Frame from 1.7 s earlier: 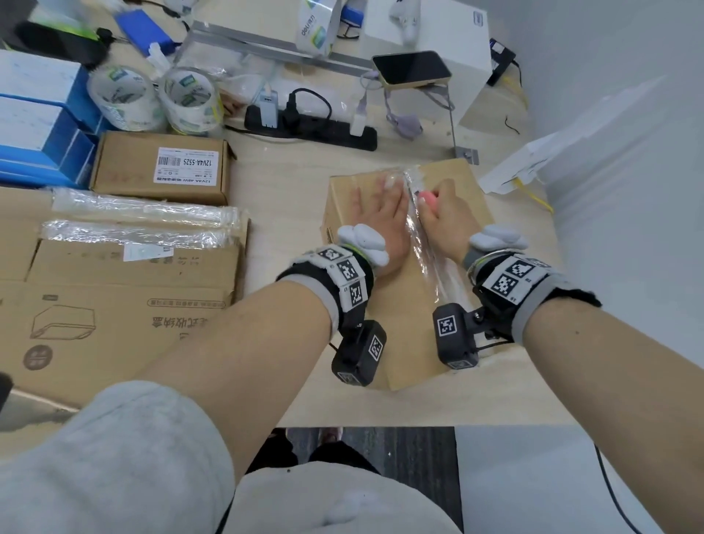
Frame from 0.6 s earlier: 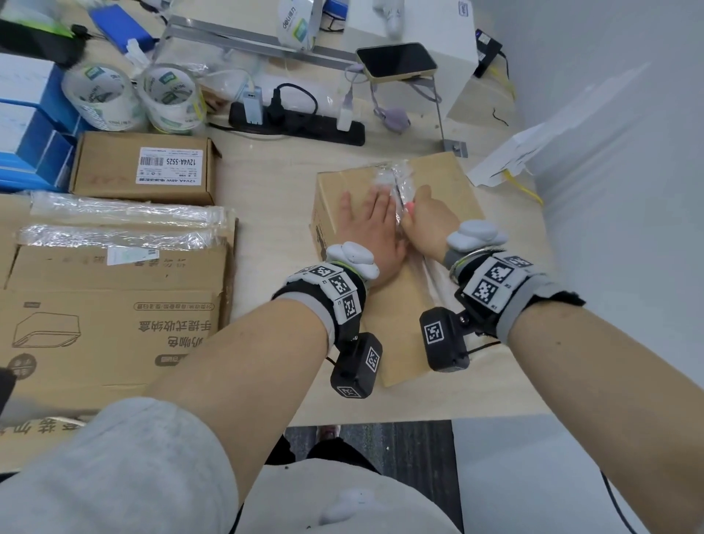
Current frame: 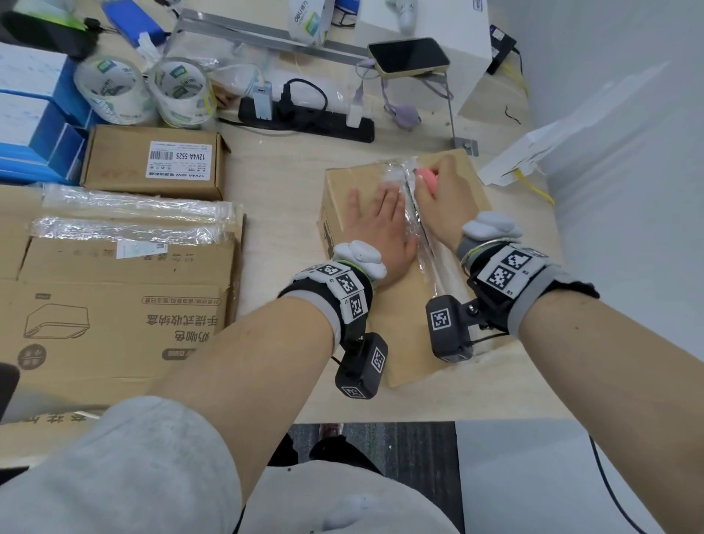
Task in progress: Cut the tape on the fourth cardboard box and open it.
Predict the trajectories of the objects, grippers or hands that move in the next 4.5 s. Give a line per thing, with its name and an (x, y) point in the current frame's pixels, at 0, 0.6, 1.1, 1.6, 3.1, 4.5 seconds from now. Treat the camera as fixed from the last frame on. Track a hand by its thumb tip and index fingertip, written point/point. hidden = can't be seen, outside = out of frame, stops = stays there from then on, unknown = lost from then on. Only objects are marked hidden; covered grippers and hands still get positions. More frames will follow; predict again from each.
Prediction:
small pink box cutter: (426, 178) (410, 180) (426, 189) (419, 199) (431, 193) (438, 216)
taped brown cardboard box: (416, 264) (417, 266) (418, 268) (417, 267) (422, 238) (424, 237)
left hand: (416, 231)/(400, 191) (419, 234)/(401, 193) (414, 231)/(403, 191) (414, 241)/(402, 205) (436, 238)/(415, 202) (430, 253)/(416, 218)
right hand: (419, 175)/(428, 176) (409, 184)/(420, 173) (421, 188)/(429, 190) (414, 202)/(425, 198) (428, 198)/(435, 187) (434, 219)/(442, 212)

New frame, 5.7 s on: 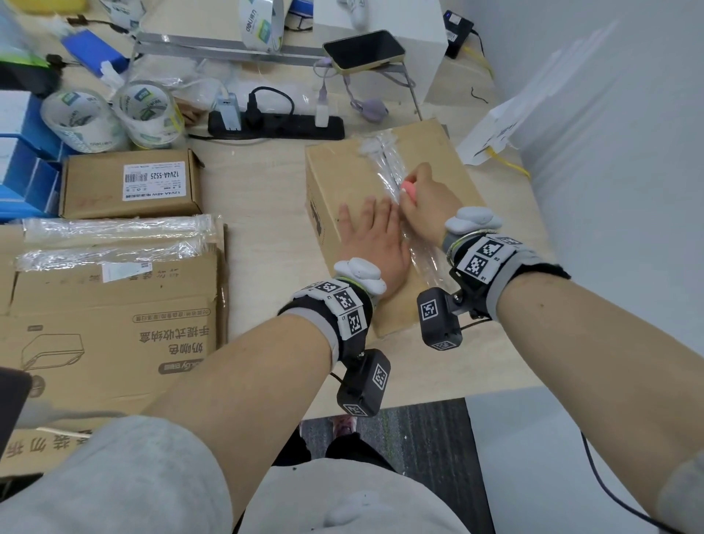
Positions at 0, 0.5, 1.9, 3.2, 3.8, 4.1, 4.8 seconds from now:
small pink box cutter: (409, 190) (407, 195) (421, 219) (433, 242) (436, 251) (438, 255) (446, 265)
taped brown cardboard box: (396, 220) (397, 220) (400, 219) (410, 231) (412, 235) stops
left hand: (405, 234)/(391, 201) (406, 234)/(392, 203) (428, 265)/(407, 226) (429, 272)/(412, 235) (430, 278)/(416, 241) stops
right hand: (402, 188)/(409, 183) (406, 200)/(413, 192) (416, 220)/(426, 217) (429, 244)/(439, 237) (436, 250)/(444, 246) (437, 256)/(445, 251) (446, 269)/(452, 264)

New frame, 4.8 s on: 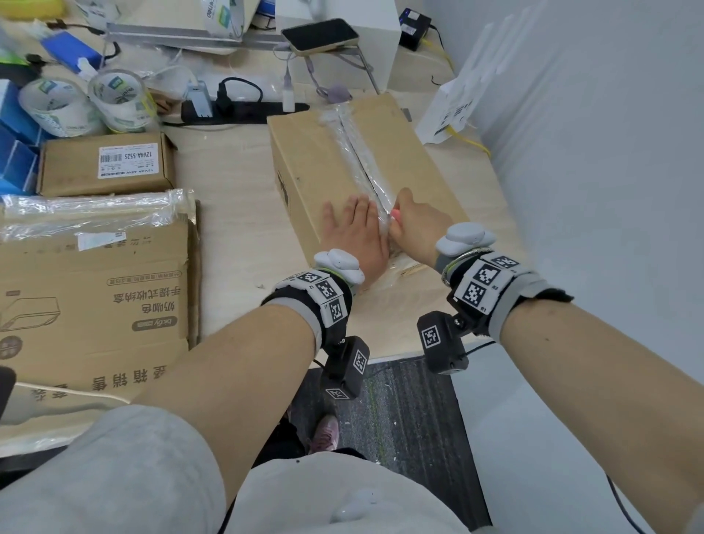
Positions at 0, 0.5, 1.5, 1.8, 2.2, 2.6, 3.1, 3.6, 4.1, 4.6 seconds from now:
small pink box cutter: (395, 214) (402, 217) (410, 235) (411, 242) (419, 251) (426, 242) (411, 237) (420, 249) (404, 189) (357, 119)
left hand: (384, 228)/(370, 200) (402, 257)/(377, 207) (400, 266)/(388, 217) (393, 255)/(384, 214) (393, 255)/(385, 215) (392, 256)/(386, 215) (389, 255)/(387, 215) (391, 258)/(388, 216) (362, 196)/(360, 182) (329, 141)/(323, 112)
right hand: (395, 216)/(401, 212) (396, 220)/(403, 214) (406, 237)/(413, 232) (409, 243)/(416, 239) (415, 254)/(422, 251) (418, 244)/(426, 240) (410, 239)/(416, 235) (418, 254)/(425, 251) (393, 183)/(402, 182) (348, 115)/(356, 114)

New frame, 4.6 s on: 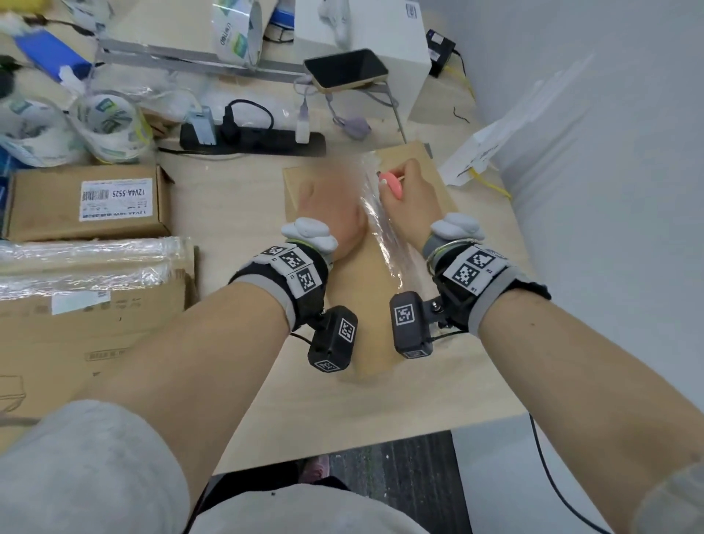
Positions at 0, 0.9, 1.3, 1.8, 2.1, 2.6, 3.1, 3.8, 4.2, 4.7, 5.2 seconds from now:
small pink box cutter: (392, 183) (366, 157) (371, 170) (375, 179) (374, 187) (374, 195) (376, 199) (382, 210) (381, 221) (389, 224) (393, 237)
left hand: (358, 203)/(351, 168) (361, 203)/(351, 167) (361, 202)/(352, 168) (360, 200)/(352, 166) (361, 207)/(361, 176) (361, 211)/(359, 181) (366, 225)/(361, 194) (372, 236)/(370, 206) (372, 237)/(368, 209) (378, 248)/(370, 218) (379, 251)/(371, 222)
right hand: (382, 178)/(390, 175) (361, 157)/(370, 152) (360, 168)/(371, 167) (370, 179)/(379, 177) (369, 186)/(381, 183) (372, 196)/(384, 189) (376, 201)/(385, 196) (380, 214)/(389, 207) (385, 222)/(392, 208) (388, 227)/(395, 221) (395, 242)/(401, 230)

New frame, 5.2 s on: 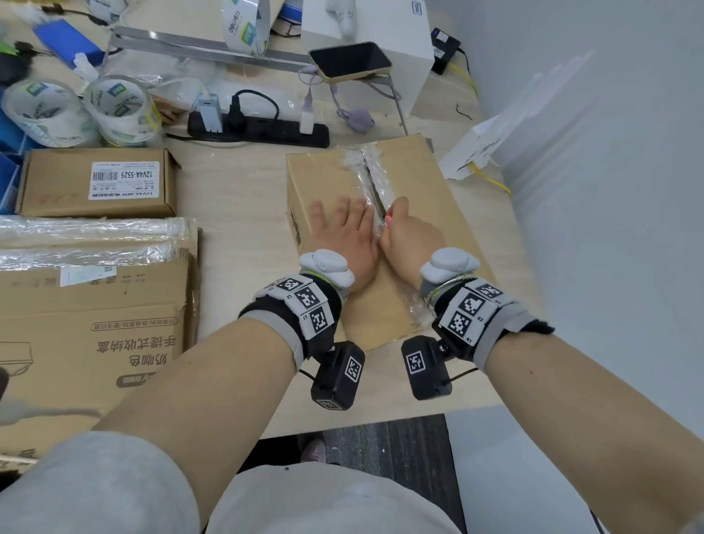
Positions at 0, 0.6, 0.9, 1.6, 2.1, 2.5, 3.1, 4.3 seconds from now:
small pink box cutter: (388, 220) (392, 231) (394, 237) (399, 249) (405, 258) (408, 265) (419, 278) (434, 307)
left hand: (375, 232)/(368, 205) (384, 253)/(380, 222) (384, 252)/(379, 223) (396, 271)/(389, 239) (397, 273)/(388, 239) (405, 290)/(396, 253) (416, 307)/(404, 263) (421, 328)/(405, 275)
right hand: (390, 224)/(397, 214) (391, 230)/(402, 223) (400, 243)/(406, 230) (402, 250)/(411, 240) (410, 262)/(416, 252) (411, 266)/(418, 258) (420, 281)/(426, 272) (433, 310)/(440, 304)

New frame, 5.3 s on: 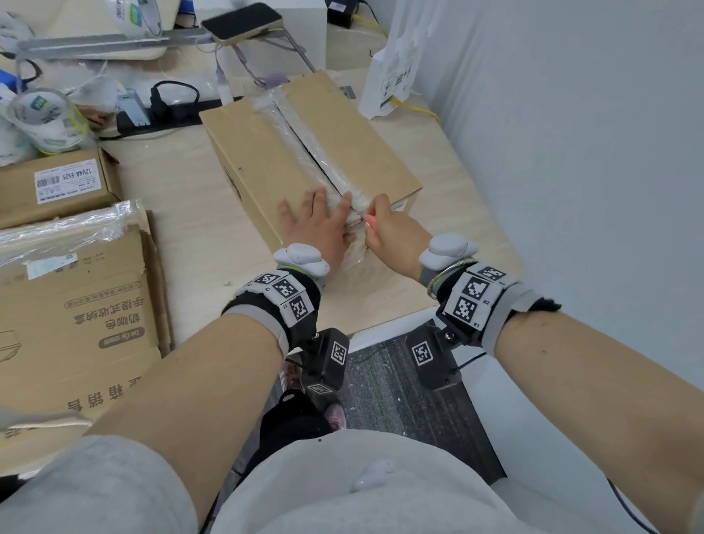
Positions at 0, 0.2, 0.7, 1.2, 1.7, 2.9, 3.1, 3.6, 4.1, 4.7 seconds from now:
small pink box cutter: (370, 221) (373, 228) (401, 217) (376, 216) (376, 215) (365, 240) (360, 246) (377, 242) (378, 233) (377, 233)
taped brown cardboard box: (308, 167) (310, 170) (313, 170) (307, 167) (298, 163) (287, 188) (288, 188) (291, 188) (295, 192) (294, 195)
left hand: (353, 231)/(345, 190) (353, 231)/(346, 191) (354, 231)/(347, 198) (355, 233)/(344, 201) (358, 238)/(340, 194) (352, 218)/(346, 210) (351, 218)/(345, 211) (349, 187)/(336, 191) (340, 208)/(380, 178) (340, 221)/(388, 202)
right hand: (368, 224)/(373, 219) (372, 230)/(376, 224) (397, 215)/(403, 209) (371, 216)/(379, 214) (373, 213)/(384, 215) (362, 238)/(364, 239) (356, 244)/(352, 248) (374, 235)/(379, 239) (378, 232)/(381, 231) (375, 231)/(376, 233)

